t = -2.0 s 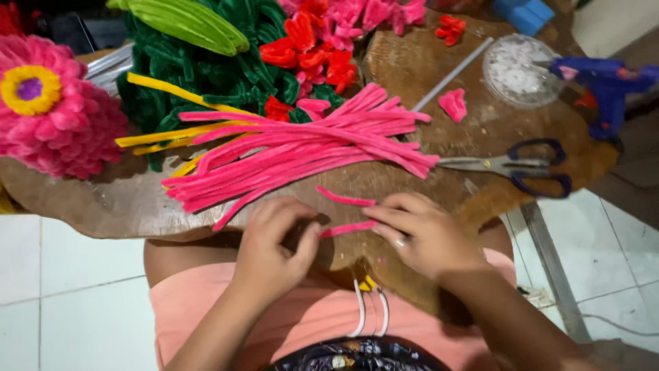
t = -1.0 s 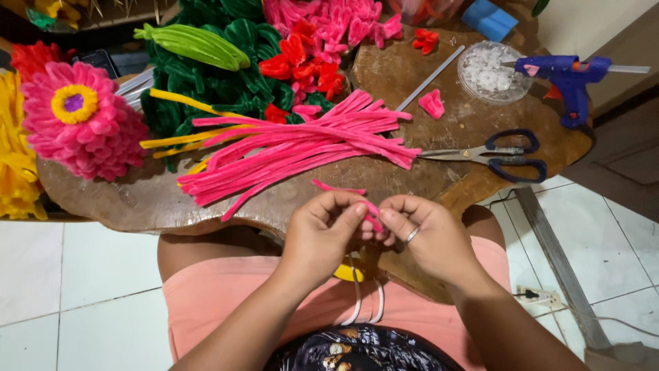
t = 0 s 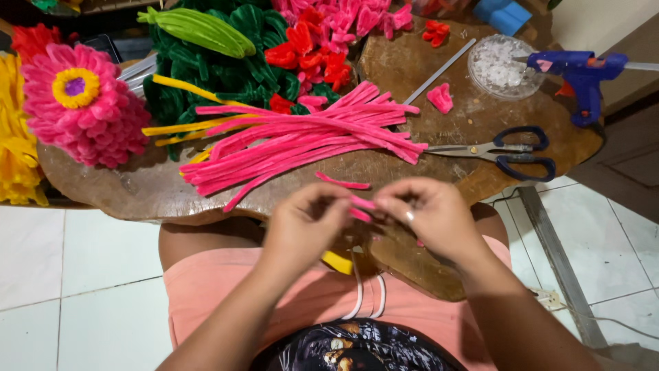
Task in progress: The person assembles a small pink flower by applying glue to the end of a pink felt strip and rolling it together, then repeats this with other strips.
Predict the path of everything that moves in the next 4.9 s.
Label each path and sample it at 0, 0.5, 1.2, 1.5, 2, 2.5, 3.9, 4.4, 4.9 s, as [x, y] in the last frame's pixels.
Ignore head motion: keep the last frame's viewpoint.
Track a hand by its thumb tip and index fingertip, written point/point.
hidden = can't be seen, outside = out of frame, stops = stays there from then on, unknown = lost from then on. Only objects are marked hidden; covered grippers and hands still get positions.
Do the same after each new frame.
short pink pipe cleaner strip: [360, 208] [352, 190] [373, 203] [375, 205] [376, 202] [377, 204] [358, 218] [351, 202] [351, 202]
short pink pipe cleaner strip: [343, 183] [343, 183] [343, 183] [343, 183] [343, 183] [343, 183] [343, 183] [344, 173] [359, 202]
left hand: [350, 210]/[355, 199] [334, 193]/[334, 184] [366, 220]/[371, 201] [378, 219]/[373, 199] [369, 214]/[370, 204] [373, 215]/[375, 199] [349, 226]/[338, 230] [342, 191]/[340, 176] [350, 187]/[359, 181]
right hand: [380, 207]/[380, 197] [362, 206]/[363, 180] [389, 185]/[383, 181] [387, 185]/[383, 183] [389, 191]/[385, 185] [393, 193]/[386, 191] [368, 211]/[363, 212] [369, 184]/[365, 177] [390, 196]/[385, 191]

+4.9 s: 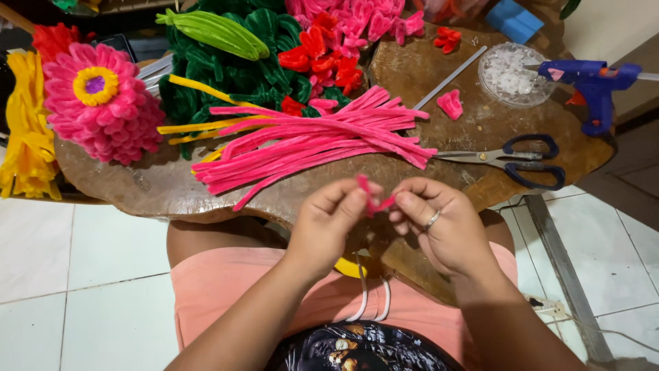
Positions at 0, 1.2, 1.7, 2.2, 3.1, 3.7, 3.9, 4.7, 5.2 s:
short pink pipe cleaner strip: [373, 203] [402, 229] [453, 181] [416, 198] [391, 202] [363, 176] [360, 174] [399, 238] [400, 244]
blue hot glue gun: [593, 83] [593, 83] [593, 83] [593, 83] [593, 83] [589, 82] [602, 81] [536, 347] [520, 335]
left hand: [361, 189]/[370, 183] [405, 228]/[418, 228] [388, 228]/[393, 248] [404, 200]/[411, 195] [388, 196]/[389, 199] [364, 179]/[363, 178] [361, 177]/[360, 168] [396, 233]/[395, 213] [401, 243]/[394, 227]
right hand: [400, 199]/[395, 194] [408, 209]/[401, 214] [470, 167]/[466, 178] [426, 201]/[427, 195] [401, 217]/[401, 230] [590, 117]/[609, 105] [595, 108]/[612, 93] [503, 337]/[499, 305] [511, 339]/[482, 305]

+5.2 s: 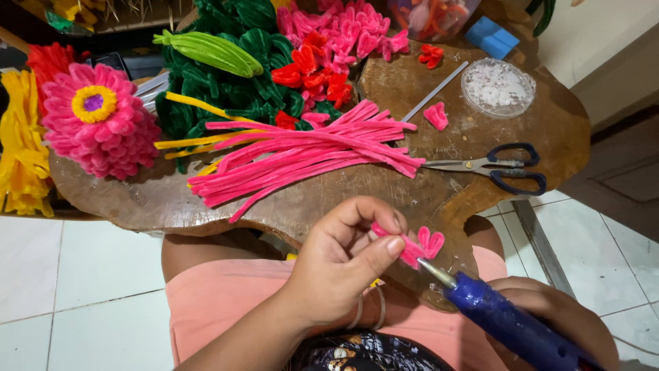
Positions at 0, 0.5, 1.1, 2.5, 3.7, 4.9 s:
short pink pipe cleaner strip: [399, 244] [400, 241] [411, 254] [408, 250] [336, 187] [364, 207]
blue hot glue gun: [512, 323] [515, 325] [510, 320] [523, 324] [577, 124] [578, 110]
left hand: [400, 245]/[393, 231] [396, 241]/[391, 225] [408, 253]/[404, 246] [406, 245]/[400, 235] [327, 191]/[319, 185] [356, 206]/[350, 199]
right hand: [506, 333]/[478, 304] [487, 330]/[485, 300] [488, 327]/[485, 303] [497, 322]/[496, 282] [581, 137]/[604, 130] [591, 162]/[622, 140]

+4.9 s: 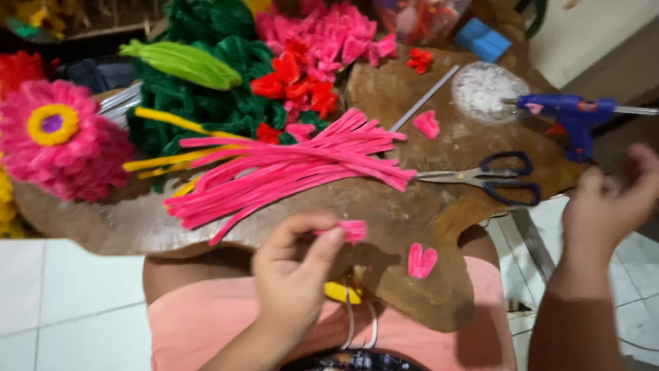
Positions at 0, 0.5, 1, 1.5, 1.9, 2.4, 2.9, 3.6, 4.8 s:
short pink pipe cleaner strip: [346, 231] [396, 263] [400, 263] [395, 264] [399, 267] stops
left hand: [338, 230]/[330, 222] [386, 269]/[377, 257] [394, 270]/[384, 242] [396, 269]/[388, 248] [404, 274]/[398, 246] [395, 266]/[389, 237] [398, 272]/[394, 237] [401, 279]/[406, 244] [397, 277]/[399, 240]
right hand: [586, 168]/[618, 145] [403, 281]/[415, 246] [408, 277]/[412, 260] [409, 278]/[417, 266] [412, 277]/[419, 278] [430, 298]/[420, 258] [412, 279]/[419, 263] [423, 297]/[424, 283] [413, 283]/[414, 283]

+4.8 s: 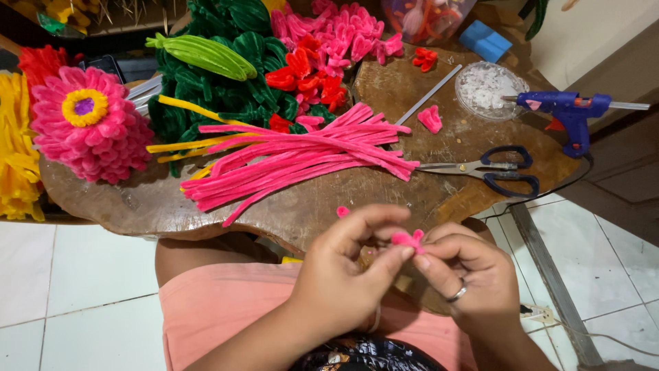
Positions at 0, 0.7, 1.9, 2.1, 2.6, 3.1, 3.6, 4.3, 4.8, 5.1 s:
short pink pipe cleaner strip: [343, 212] [343, 212] [343, 212] [343, 212] [343, 212] [381, 207] [376, 206] [409, 237] [390, 227] [378, 219]
short pink pipe cleaner strip: [408, 241] [401, 234] [379, 229] [358, 204] [376, 197] stops
blue hot glue gun: [567, 112] [567, 112] [567, 112] [567, 112] [567, 112] [567, 112] [657, 118] [524, 243] [491, 260] [532, 259]
left hand: [403, 246]/[404, 214] [402, 235]/[404, 232] [368, 215]/[376, 227] [353, 195]/[355, 197] [350, 220]/[353, 199] [360, 220]/[365, 207] [368, 222]/[375, 206] [416, 247]/[414, 250] [408, 236]/[409, 234] [392, 227]/[395, 222]
right hand: [417, 258]/[417, 259] [412, 256]/[413, 262] [405, 252]/[397, 255] [436, 240]/[433, 232] outside/[484, 323] [618, 134]/[655, 118] [619, 158]/[650, 159] [477, 272]/[491, 230] [461, 278]/[466, 249] [492, 285]/[498, 255]

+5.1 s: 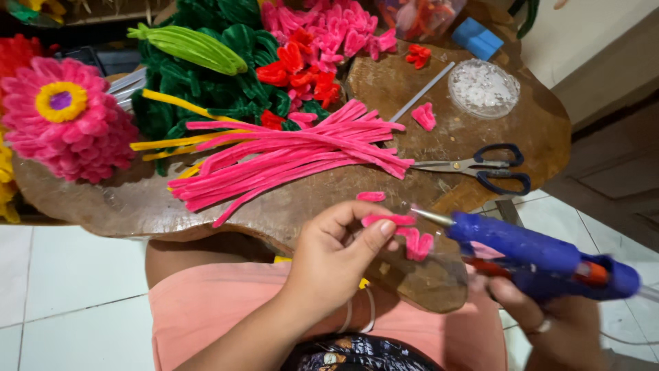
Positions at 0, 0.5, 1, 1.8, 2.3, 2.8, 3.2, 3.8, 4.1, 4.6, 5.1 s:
short pink pipe cleaner strip: [388, 221] [389, 216] [392, 219] [390, 218] [371, 208] [363, 212] [368, 211] [390, 223] [392, 238] stops
blue hot glue gun: [535, 258] [518, 270] [514, 269] [518, 264] [541, 241] [548, 96] stops
left hand: [392, 225]/[395, 220] [386, 219]/[397, 209] [390, 221]/[401, 212] [388, 220]/[398, 210] [371, 211]/[379, 200] [361, 217]/[368, 209] [366, 216]/[372, 208] [388, 227]/[394, 218] [393, 240]/[400, 231] [397, 238]/[405, 229] [399, 236]/[401, 239]
right hand: [490, 282]/[494, 252] [489, 293]/[494, 262] [488, 294]/[495, 262] [489, 293]/[495, 273] [523, 255]/[525, 242] [530, 115]/[554, 105] [526, 119]/[555, 108] [407, 250]/[415, 208] [407, 253]/[407, 234] [412, 240]/[413, 231] [407, 244]/[411, 235]

